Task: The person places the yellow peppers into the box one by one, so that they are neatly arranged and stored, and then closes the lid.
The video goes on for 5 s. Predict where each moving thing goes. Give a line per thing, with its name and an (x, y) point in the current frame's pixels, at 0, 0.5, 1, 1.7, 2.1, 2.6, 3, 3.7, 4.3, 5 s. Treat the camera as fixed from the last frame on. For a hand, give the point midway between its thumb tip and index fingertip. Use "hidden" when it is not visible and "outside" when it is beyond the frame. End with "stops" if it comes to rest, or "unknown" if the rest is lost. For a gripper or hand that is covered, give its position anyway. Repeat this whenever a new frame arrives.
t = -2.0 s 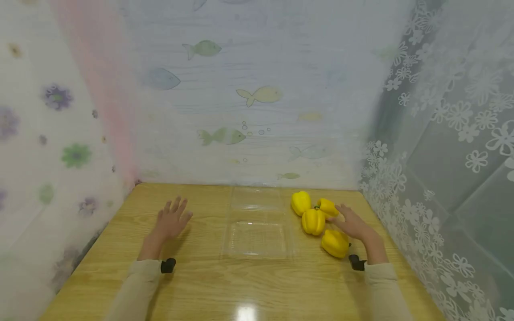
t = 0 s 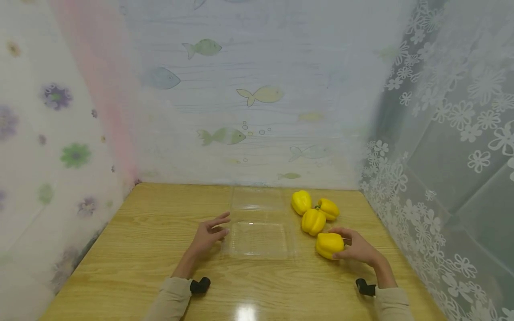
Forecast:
yellow bell pepper: (329, 245) (327, 243) (324, 241) (319, 232) (313, 228) (304, 225) (295, 223) (277, 224) (261, 224) (248, 221)
right hand: (328, 242) (326, 240) (323, 238) (317, 230) (311, 227) (303, 224) (294, 222) (276, 223) (261, 223) (247, 219)

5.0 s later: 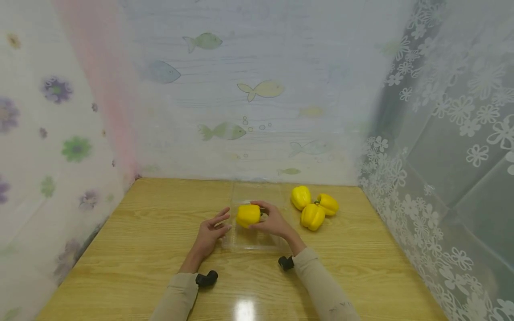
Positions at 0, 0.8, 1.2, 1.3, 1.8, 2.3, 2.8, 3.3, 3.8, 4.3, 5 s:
right hand: (248, 214) (244, 216) (245, 215) (245, 215) (245, 216) (245, 215) (246, 215) (255, 212) (277, 205) (303, 202) (313, 216)

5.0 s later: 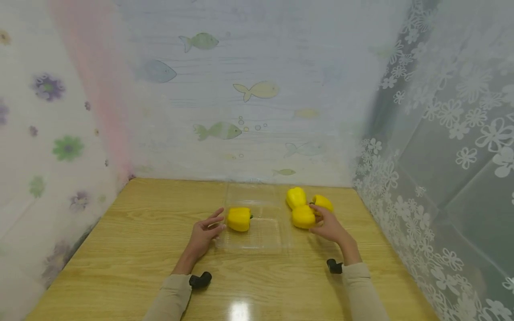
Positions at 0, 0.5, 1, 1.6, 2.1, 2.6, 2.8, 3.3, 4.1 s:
yellow bell pepper: (304, 217) (302, 216) (301, 216) (300, 215) (302, 216) (302, 214) (302, 215) (300, 214) (294, 210)
right hand: (307, 217) (304, 215) (302, 214) (301, 213) (303, 213) (302, 212) (302, 213) (302, 212) (295, 210)

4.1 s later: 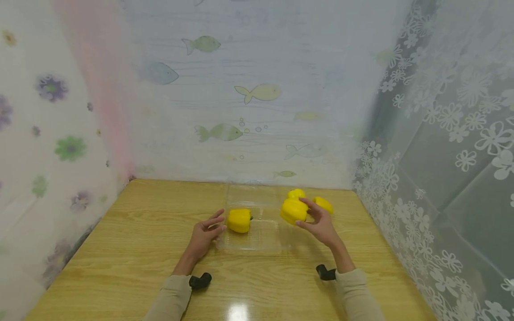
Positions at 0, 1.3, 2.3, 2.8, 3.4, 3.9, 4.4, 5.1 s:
yellow bell pepper: (294, 211) (274, 216) (268, 216) (267, 219) (264, 221) stops
right hand: (295, 211) (274, 215) (268, 213) (265, 215) stops

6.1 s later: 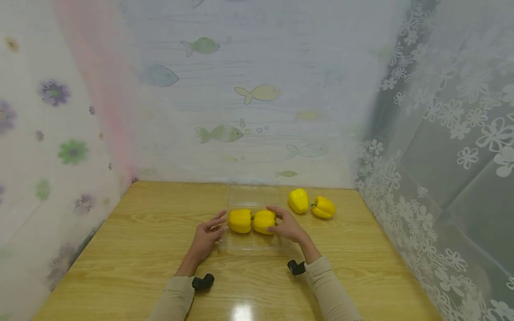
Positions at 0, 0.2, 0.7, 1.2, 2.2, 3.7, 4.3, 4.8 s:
yellow bell pepper: (323, 207) (323, 207) (323, 207) (323, 207) (322, 206) (310, 213) stops
right hand: (264, 217) (263, 217) (268, 212) (286, 205) (321, 203) (317, 212) (312, 211) (309, 213)

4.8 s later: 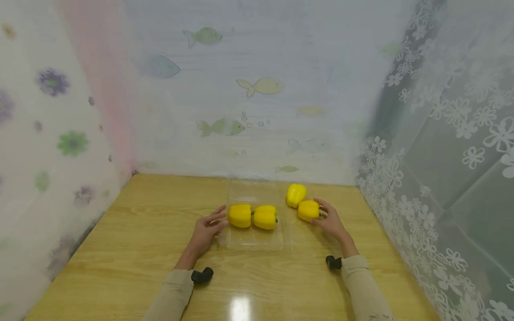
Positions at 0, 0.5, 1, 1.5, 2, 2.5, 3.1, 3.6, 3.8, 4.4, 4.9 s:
yellow bell pepper: (308, 210) (308, 210) (310, 210) (310, 206) (305, 206) (297, 208) (286, 212) (273, 218) (269, 218) (250, 223) (242, 227)
right hand: (309, 209) (307, 209) (309, 208) (310, 204) (305, 205) (297, 207) (285, 211) (273, 216) (268, 217) (251, 220) (242, 223)

